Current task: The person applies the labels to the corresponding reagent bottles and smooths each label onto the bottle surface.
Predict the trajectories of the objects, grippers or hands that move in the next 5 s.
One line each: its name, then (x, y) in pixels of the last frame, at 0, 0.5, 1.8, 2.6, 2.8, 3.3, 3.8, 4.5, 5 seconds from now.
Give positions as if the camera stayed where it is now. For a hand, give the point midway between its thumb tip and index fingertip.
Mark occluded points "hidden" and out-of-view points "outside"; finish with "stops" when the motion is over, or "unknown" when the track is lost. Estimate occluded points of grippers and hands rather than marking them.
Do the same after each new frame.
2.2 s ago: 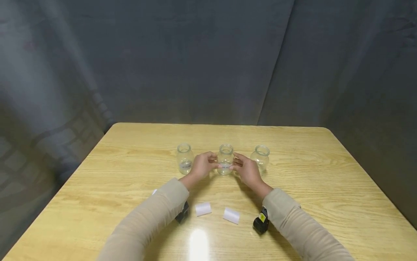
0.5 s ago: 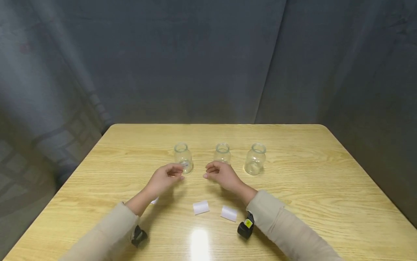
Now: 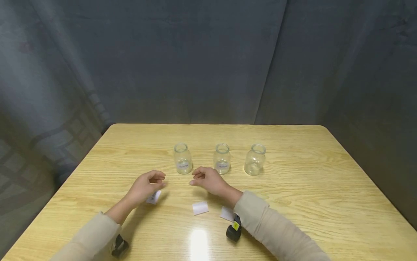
white label with handwriting: (154, 197) (153, 196) (166, 194) (172, 196) (174, 194) (187, 184) (194, 180) (200, 186) (206, 188)
left hand: (166, 182) (155, 192) (163, 198) (169, 196) (172, 192) (184, 182) (191, 178) (198, 186) (203, 189)
right hand: (192, 180) (181, 187) (171, 191) (173, 192) (176, 192) (188, 182) (197, 177) (204, 183) (208, 186)

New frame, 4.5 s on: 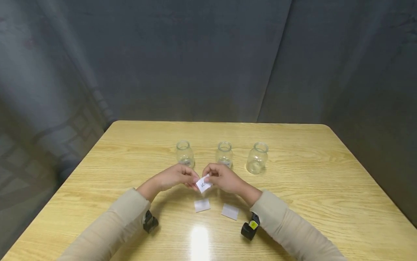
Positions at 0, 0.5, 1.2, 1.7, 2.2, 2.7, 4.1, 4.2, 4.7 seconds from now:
white label with handwriting: (203, 184) (209, 187) (210, 187) (216, 181) (219, 180) (219, 180) (218, 178) (219, 181) (219, 183)
left hand: (200, 184) (205, 187) (206, 187) (211, 183) (214, 180) (214, 181) (218, 180) stops
right hand: (206, 181) (210, 184) (213, 183) (215, 180) (218, 179) (218, 180) (222, 179) stops

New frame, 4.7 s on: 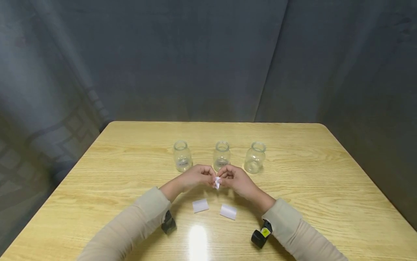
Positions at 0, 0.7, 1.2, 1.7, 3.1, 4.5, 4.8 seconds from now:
white label with handwriting: (218, 183) (223, 184) (230, 182) (240, 178) (246, 176) (257, 168) (257, 167)
blank white backing paper: (217, 183) (218, 182) (222, 182) (225, 184) (229, 198) stops
left hand: (217, 182) (218, 180) (219, 182) (222, 184) (243, 176) (254, 170) (253, 170)
right hand: (220, 181) (227, 185) (235, 180) (246, 177) (254, 175) (266, 168) (266, 167)

